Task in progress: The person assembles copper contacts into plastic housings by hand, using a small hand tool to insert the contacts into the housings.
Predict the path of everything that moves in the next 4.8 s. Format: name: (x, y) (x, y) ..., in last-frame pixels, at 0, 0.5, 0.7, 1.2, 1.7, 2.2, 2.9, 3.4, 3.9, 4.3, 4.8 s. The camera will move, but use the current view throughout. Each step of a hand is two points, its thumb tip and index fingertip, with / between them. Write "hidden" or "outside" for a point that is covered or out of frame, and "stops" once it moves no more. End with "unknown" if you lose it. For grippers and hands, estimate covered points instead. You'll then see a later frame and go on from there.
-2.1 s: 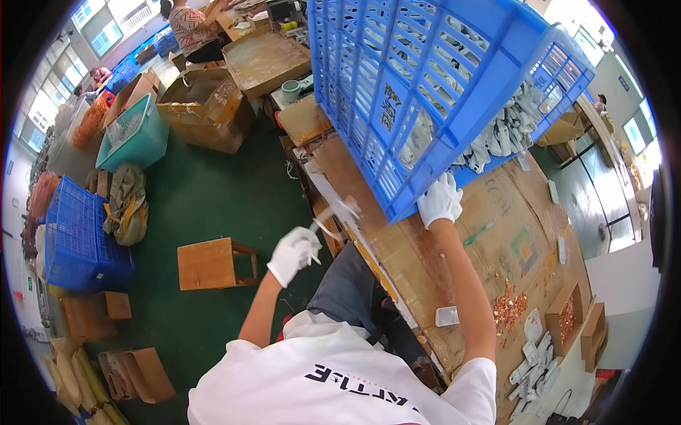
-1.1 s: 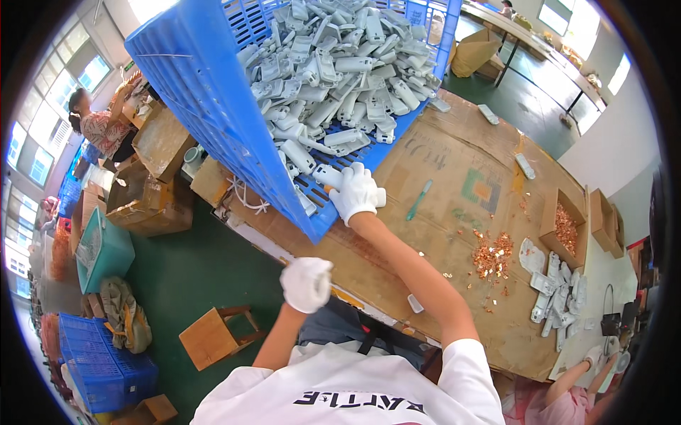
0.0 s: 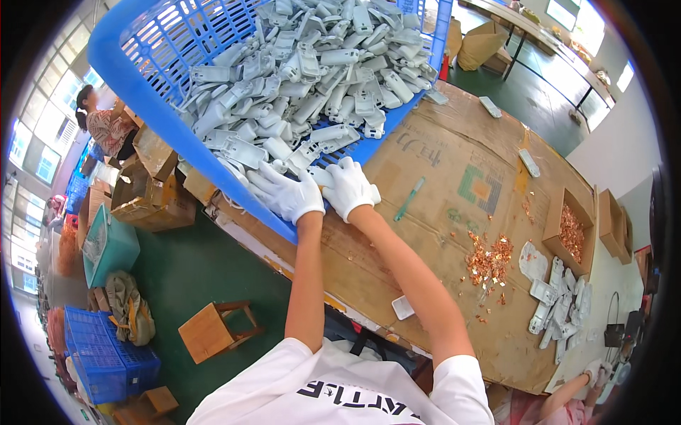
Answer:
bunch of grey plastic housings: (285, 165) (316, 156) (323, 154) (327, 140) hidden hidden hidden (346, 127) (561, 222) (590, 297) (576, 304)
left hand: (293, 165)/(260, 161) (315, 165)/(307, 157) (323, 162)/(318, 153) (303, 157)/(267, 152) (326, 151)/(318, 150) (336, 141)/(329, 143) (341, 139)/(337, 131) (339, 130)/(338, 118) (563, 244)/(567, 213) (596, 300)/(601, 279) (587, 300)/(592, 283)
right hand: (326, 189)/(330, 175) (345, 196)/(348, 175) (348, 202)/(355, 175) (330, 132)/(345, 134) (313, 128)/(313, 117) (335, 125)/(332, 124) (344, 127)/(345, 129) (364, 115)/(361, 119) (576, 235)/(575, 222) (597, 307)/(593, 295) (591, 301)/(590, 299)

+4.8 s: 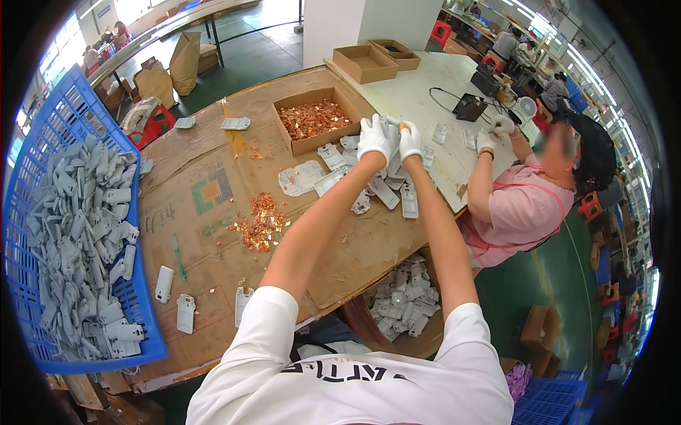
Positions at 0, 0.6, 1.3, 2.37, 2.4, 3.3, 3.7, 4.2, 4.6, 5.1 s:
small teal hand tool: (179, 258) (179, 258) (179, 258) (179, 258) (179, 258) (179, 258) (209, 217) (274, 252) (270, 267) (240, 286)
grey plastic housing: (164, 284) (164, 284) (163, 286) (103, 239) (104, 238) (163, 264) stops
grey plastic housing: (185, 313) (185, 313) (186, 313) (119, 290) (119, 289) (173, 301) (177, 301) (218, 297) (230, 298) (231, 290)
left hand: (389, 131)/(379, 118) (255, 194)/(240, 168) (205, 312)/(186, 313) (118, 278)/(125, 280) (118, 278)/(124, 280) (176, 297)/(162, 287) (181, 297)/(166, 284) (222, 298)/(206, 275) (237, 299)/(220, 278) (243, 293)/(223, 274)
right hand: (402, 124)/(401, 124) (324, 168)/(317, 150) (178, 276)/(166, 271) (113, 242)/(110, 231) (114, 241)/(110, 231) (187, 259)/(185, 259) (213, 224)/(208, 222) (276, 257)/(269, 255) (277, 269)/(270, 265) (241, 285)/(230, 279)

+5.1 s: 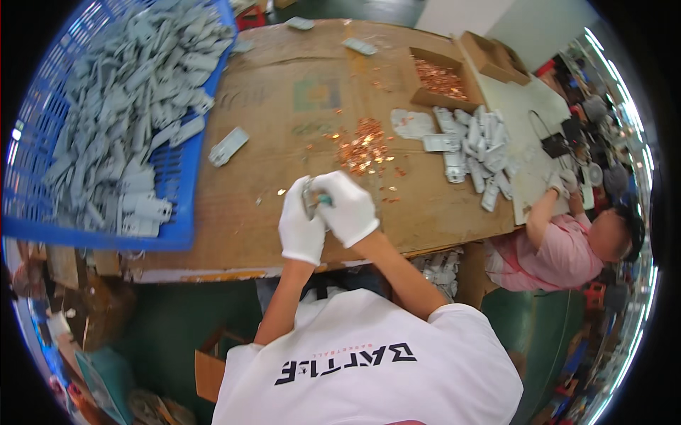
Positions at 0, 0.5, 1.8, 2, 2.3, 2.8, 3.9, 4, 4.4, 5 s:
small teal hand tool: (325, 199) (355, 190) (368, 208) (347, 220) (344, 222) (358, 274) (345, 286) (348, 288) (341, 284) (323, 284)
grey plastic housing: hidden hidden (346, 221) (330, 235) (325, 236) (327, 253) (344, 271) (340, 269) (347, 270) (314, 229)
grey plastic housing: (310, 200) (333, 203) (245, 175) (237, 179) stops
left hand: (315, 207)/(305, 179) (339, 211)/(334, 187) (254, 186)/(235, 167) (325, 229)/(322, 208) (320, 232)/(322, 218) (321, 245)/(328, 233) (333, 273)/(346, 259) (331, 273)/(342, 257) (333, 275)/(345, 257) (314, 228)/(321, 219)
right hand: (324, 199)/(318, 187) (345, 201)/(346, 180) (360, 210)/(355, 194) (341, 226)/(330, 204) (333, 228)/(331, 204) (375, 363)/(373, 339) (361, 365)/(367, 347) (370, 371)/(373, 352) (350, 358)/(363, 343) (316, 281)/(320, 269)

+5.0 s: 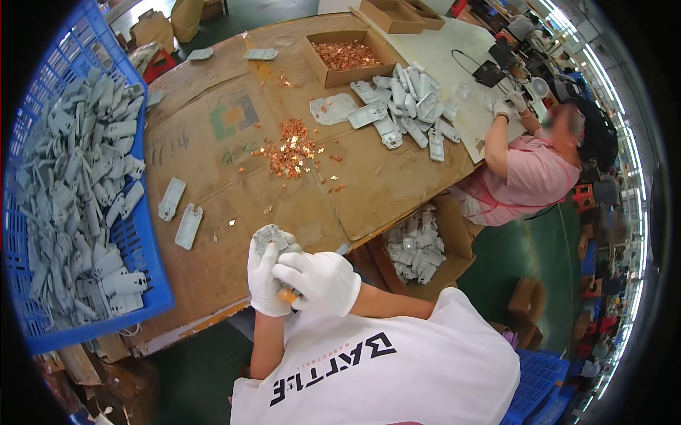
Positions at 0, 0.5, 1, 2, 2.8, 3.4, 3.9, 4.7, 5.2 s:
small teal hand tool: (297, 293) hidden hidden hidden hidden hidden hidden hidden (314, 210)
grey plastic housing: (275, 244) (289, 239) (376, 199) hidden hidden hidden hidden hidden hidden
grey plastic housing: hidden hidden hidden (434, 149) (422, 139) (296, 210) (305, 216) (309, 213) (306, 209)
left hand: (271, 244)/(275, 233) (286, 237)/(293, 225) (313, 242)/(313, 223) (298, 249)/(306, 239) (316, 239)/(324, 230) (303, 211)/(291, 194) (310, 217)/(292, 193) (314, 217)/(298, 193) (308, 210)/(289, 194)
right hand: (290, 292)/(287, 281) (306, 269)/(301, 263) (372, 225)/(372, 215) (456, 123)/(458, 125) (419, 155)/(422, 149) (359, 176)/(355, 163) (339, 167)/(341, 164) (338, 171)/(339, 165) (306, 212)/(303, 204)

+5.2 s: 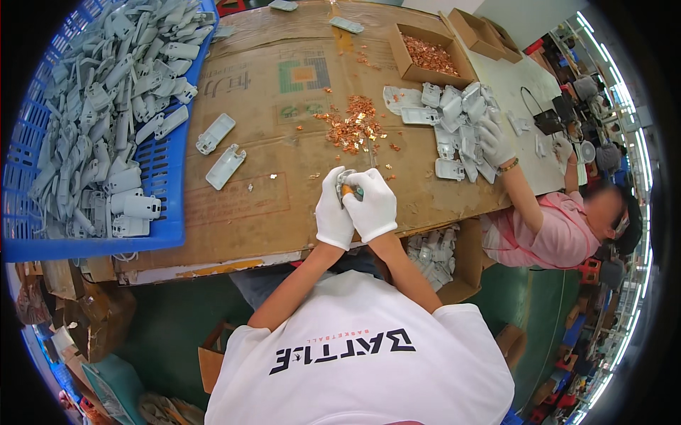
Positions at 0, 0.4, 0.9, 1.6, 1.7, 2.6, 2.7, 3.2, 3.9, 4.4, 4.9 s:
small teal hand tool: (359, 192) (370, 185) (360, 198) (346, 210) (344, 212) (349, 257) (351, 259) (351, 262) (354, 272) (349, 266) (339, 254)
grey plastic housing: (346, 188) (348, 195) (345, 206) (318, 214) (315, 215) (346, 243) (349, 245) (352, 252) (363, 258) (358, 255) (349, 245)
left hand: (352, 190)/(338, 169) (348, 200)/(338, 176) (340, 213)/(333, 186) (318, 213)/(319, 196) (314, 213)/(315, 197) (338, 235)/(342, 217) (339, 238)/(342, 218) (341, 248)/(344, 227) (347, 263)/(354, 228) (360, 261)/(348, 227) (338, 247)/(342, 219)
right hand: (350, 191)/(350, 183) (348, 193)/(361, 184) (338, 206)/(344, 190) (332, 213)/(330, 196) (330, 216)/(328, 197) (356, 337)/(348, 318) (372, 329)/(350, 320) (375, 322)/(356, 328) (388, 336)/(379, 336) (363, 339)/(366, 326) (364, 320)/(363, 312)

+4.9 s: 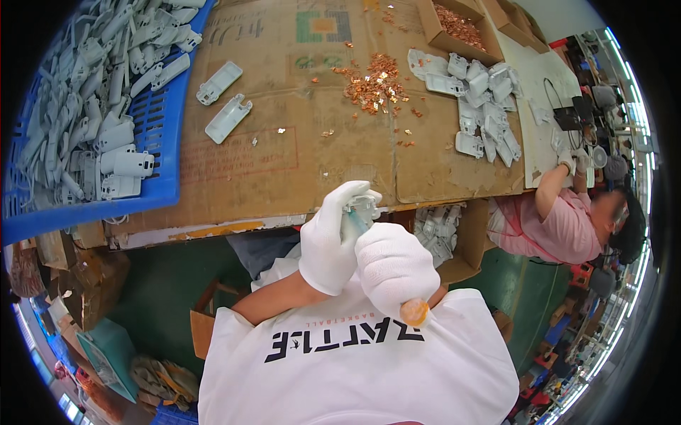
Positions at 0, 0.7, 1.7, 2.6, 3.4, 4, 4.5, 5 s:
small teal hand tool: (359, 224) (361, 217) (508, 126) (515, 132) (507, 145) (419, 151) (430, 136) (413, 135)
grey plastic housing: (361, 212) (359, 158) hidden hidden hidden hidden hidden hidden
grey plastic housing: hidden hidden hidden hidden (501, 124) (351, 152) (341, 170) (348, 173)
left hand: (352, 214)/(361, 183) (355, 158)/(346, 127) (284, 170)/(284, 147) (283, 174)/(284, 155) (335, 176)/(342, 161) (348, 169)/(354, 160) (353, 173)/(348, 152) (351, 176)/(345, 144)
right hand: (384, 303)/(379, 291) (371, 199)/(370, 192) (504, 124)/(507, 126) (509, 136)/(513, 130) (498, 141)/(501, 132) (420, 144)/(413, 139) (426, 136)/(423, 127) (415, 136)/(412, 132)

